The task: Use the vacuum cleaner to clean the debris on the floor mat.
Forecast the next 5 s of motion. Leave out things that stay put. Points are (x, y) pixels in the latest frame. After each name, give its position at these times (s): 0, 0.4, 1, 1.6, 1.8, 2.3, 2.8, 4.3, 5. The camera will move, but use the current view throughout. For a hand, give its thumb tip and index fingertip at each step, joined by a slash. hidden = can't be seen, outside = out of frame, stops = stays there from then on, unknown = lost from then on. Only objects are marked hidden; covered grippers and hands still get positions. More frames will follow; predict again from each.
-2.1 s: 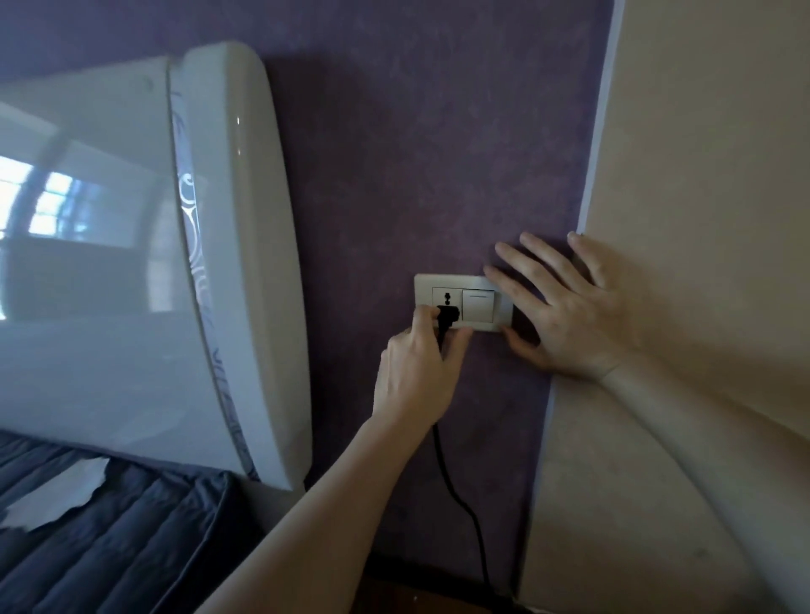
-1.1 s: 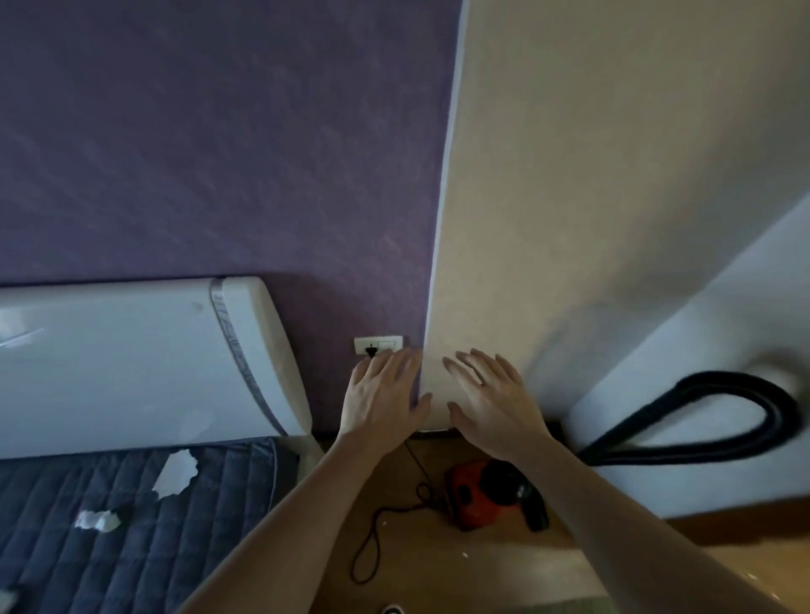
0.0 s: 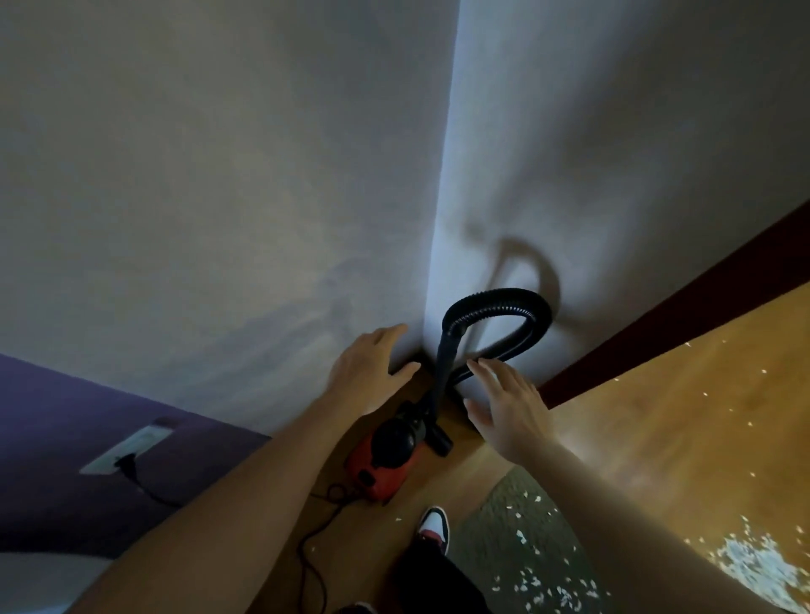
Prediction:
black vacuum wand with hose and floor nozzle: (444, 367) (443, 349) (456, 363) (464, 416) (474, 459) (526, 612) outside outside (431, 612)
left hand: (417, 364)/(402, 323) (460, 349)/(460, 314) (469, 343)/(466, 325) (463, 382)/(456, 366) (464, 419)/(450, 398) (497, 580)/(508, 538) outside outside (389, 604)/(376, 605)
right hand: (467, 406)/(473, 365) (443, 365)/(457, 342) (443, 366)/(447, 354) (453, 430)/(458, 418) (464, 473)/(469, 453) outside/(506, 595) outside outside outside/(422, 612)

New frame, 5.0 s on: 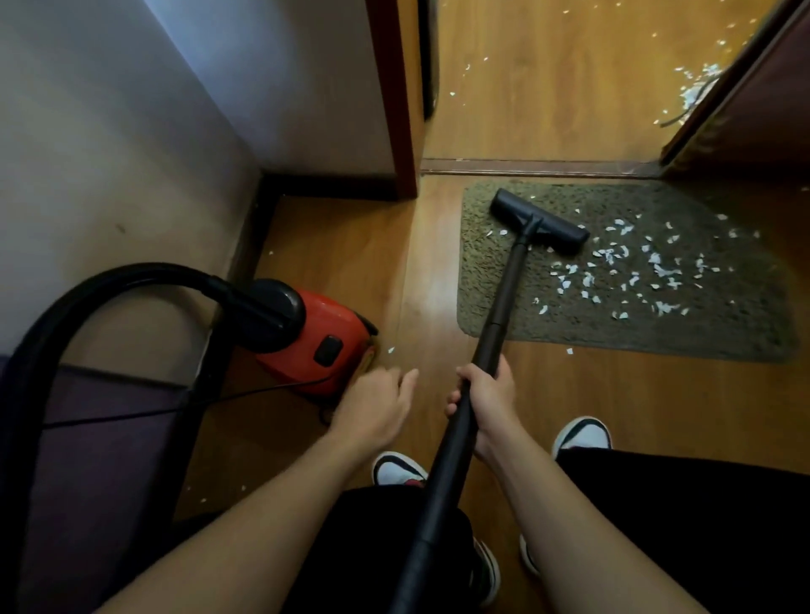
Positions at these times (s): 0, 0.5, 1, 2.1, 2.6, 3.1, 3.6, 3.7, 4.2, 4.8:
black vacuum wand with hose and floor nozzle: (486, 357) (477, 358) (476, 358) (477, 398) (450, 440) (472, 382) (494, 309) (498, 302) (509, 306) (470, 337)
left hand: (414, 370)/(404, 396) (349, 379)/(329, 351) (359, 400)/(329, 351) (471, 478)/(455, 472) (438, 557)/(424, 528) (465, 471)/(460, 471) (497, 369)/(494, 378) (502, 358)/(498, 368) (510, 365)/(506, 377) (469, 404)/(470, 419)
right hand: (458, 376)/(471, 352) (450, 375)/(469, 350) (446, 378)/(457, 359) (436, 417)/(451, 403) (404, 466)/(427, 440) (432, 414)/(443, 399) (466, 324)/(475, 326) (469, 320)/(479, 319) (479, 325)/(488, 324) (440, 358)/(445, 351)

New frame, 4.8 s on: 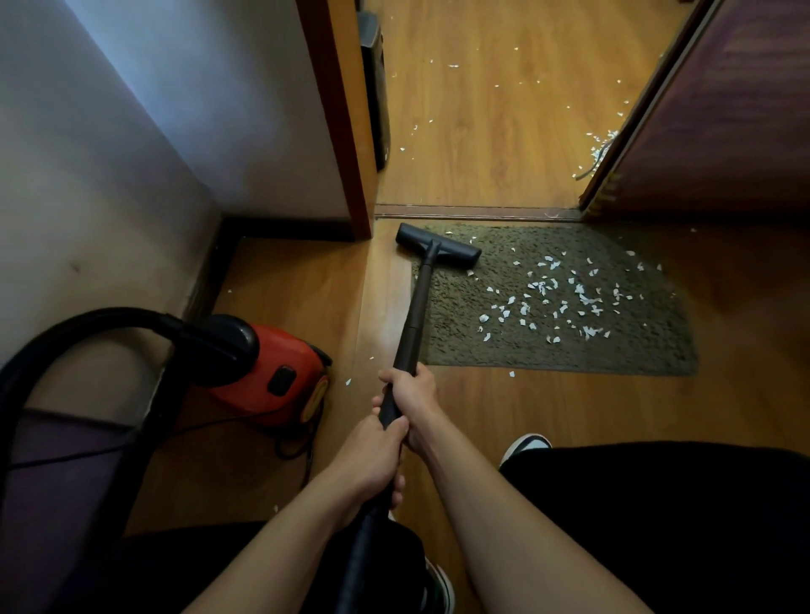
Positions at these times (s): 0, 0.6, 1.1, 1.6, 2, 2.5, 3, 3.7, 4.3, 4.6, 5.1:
black vacuum wand with hose and floor nozzle: (406, 357) (378, 425) (411, 375) (375, 415) (376, 420) (396, 401) (400, 463) (496, 421) (479, 453) (431, 510) (416, 523)
left hand: (402, 415)/(405, 429) (365, 513)/(368, 518) (405, 445)/(408, 455) (364, 502)/(357, 481) (365, 505)/(358, 495) (386, 481)/(384, 483) (385, 568)/(381, 572) (483, 502)/(479, 506) (464, 542)/(464, 551) outside outside
right hand: (382, 379)/(388, 373) (352, 453)/(365, 442) (385, 399)/(393, 397) (347, 444)/(359, 436) (350, 446)/(359, 440) (370, 423)/(379, 420) (369, 478)/(380, 476) (458, 435)/(469, 437) (441, 465)/(451, 463) (384, 510)/(402, 501) (373, 536)/(392, 519)

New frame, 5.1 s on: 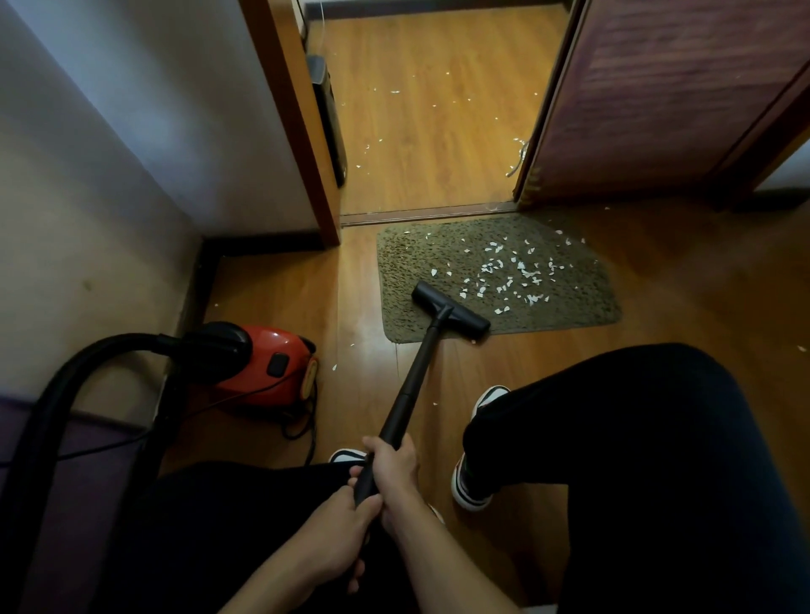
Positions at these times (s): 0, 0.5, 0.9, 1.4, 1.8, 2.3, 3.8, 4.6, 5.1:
black vacuum wand with hose and floor nozzle: (396, 423) (432, 395) (402, 417) (453, 398) (515, 364) (535, 340) (466, 325) (478, 289) (425, 337)
left hand: (380, 488)/(379, 504) (422, 450)/(419, 453) (390, 477)/(390, 489) (442, 451)/(441, 460) (503, 410)/(500, 426) (527, 377)/(522, 392) (460, 362)/(458, 373) (475, 318)/(475, 323) (422, 375)/(414, 374)
right hand: (367, 444)/(380, 437) (407, 413)/(416, 412) (377, 432)/(388, 428) (425, 414)/(435, 412) (482, 379)/(491, 379) (505, 353)/(511, 355) (442, 342)/(448, 340) (456, 308)/(461, 305) (402, 357)/(410, 348)

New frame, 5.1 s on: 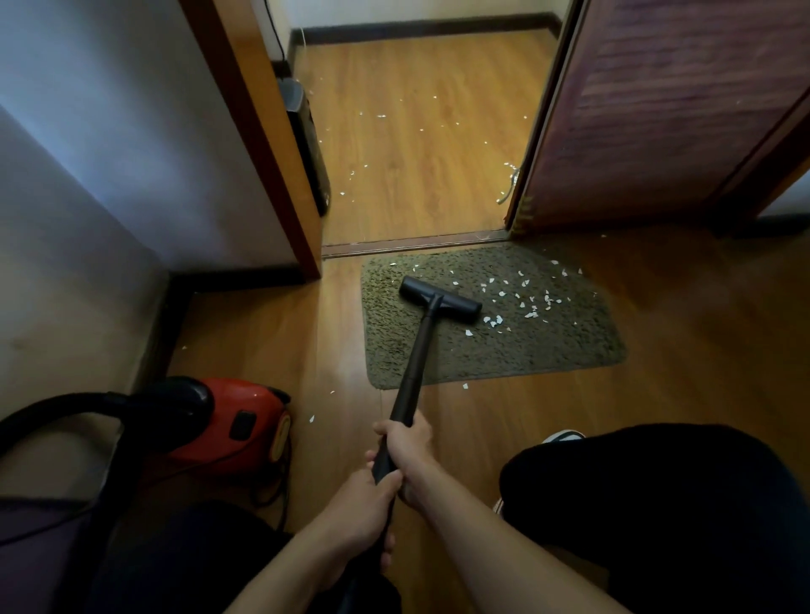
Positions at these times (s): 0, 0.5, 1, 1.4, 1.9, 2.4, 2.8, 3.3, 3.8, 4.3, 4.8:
black vacuum wand with hose and floor nozzle: (404, 409) (379, 439) (393, 379) (400, 395) (427, 461) (472, 412) (485, 405) (426, 464) (435, 457) (408, 483) (398, 443)
left hand: (396, 468)/(387, 463) (367, 511)/(359, 497) (389, 436)/(388, 445) (395, 456)/(392, 466) (414, 538)/(404, 531) (464, 476)/(465, 491) (479, 468)/(475, 486) (412, 545)/(413, 556) (419, 533)/(418, 542) (390, 566)/(393, 569) (386, 517)/(386, 523)
right hand: (378, 430)/(387, 417) (350, 460)/(362, 446) (372, 402)/(382, 392) (379, 417)/(387, 406) (400, 482)/(417, 462) (443, 427)/(452, 423) (456, 422)/(464, 416) (398, 482)/(414, 461) (405, 474)/(420, 459) (378, 499)/(398, 478) (370, 464)/(382, 447)

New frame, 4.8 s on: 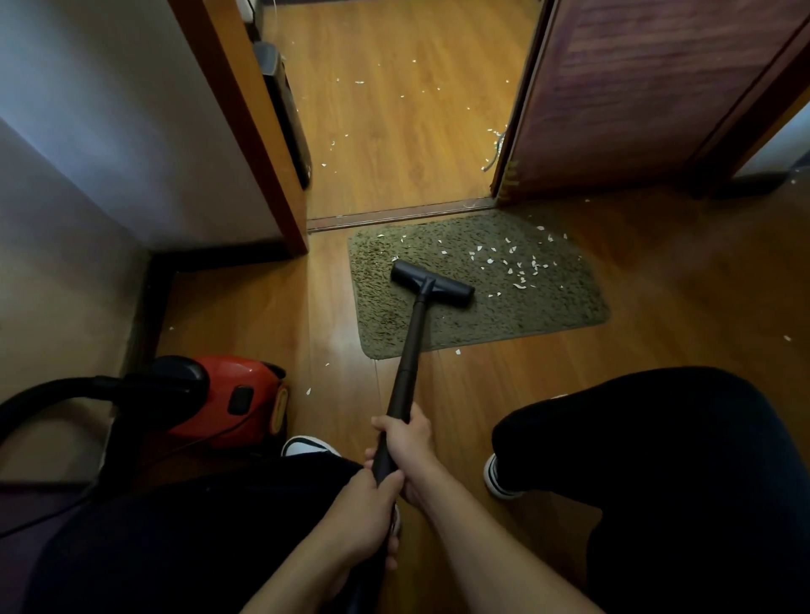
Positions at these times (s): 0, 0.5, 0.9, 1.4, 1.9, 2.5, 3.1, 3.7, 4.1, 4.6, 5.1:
black vacuum wand with hose and floor nozzle: (401, 401) (409, 366) (414, 406) (483, 384) (516, 333) (528, 316) (468, 356) (468, 325) (482, 295) (473, 313) (410, 371)
left hand: (396, 467)/(395, 474) (409, 419)/(408, 429) (409, 470)/(402, 469) (477, 441)/(473, 454) (510, 378)/(504, 387) (522, 354)/(522, 355) (463, 405)/(461, 420) (466, 368)/(465, 378) (483, 335)/(483, 347) (471, 356)/(473, 363) (408, 427)/(410, 429)
right hand: (375, 423)/(385, 407) (388, 385)/(395, 375) (388, 425)/(399, 411) (452, 401)/(463, 393) (485, 349)/(492, 346) (496, 332)/(502, 331) (440, 374)/(447, 364) (444, 345)/(449, 339) (458, 317)/(465, 314) (448, 337)/(453, 333) (379, 396)/(388, 381)

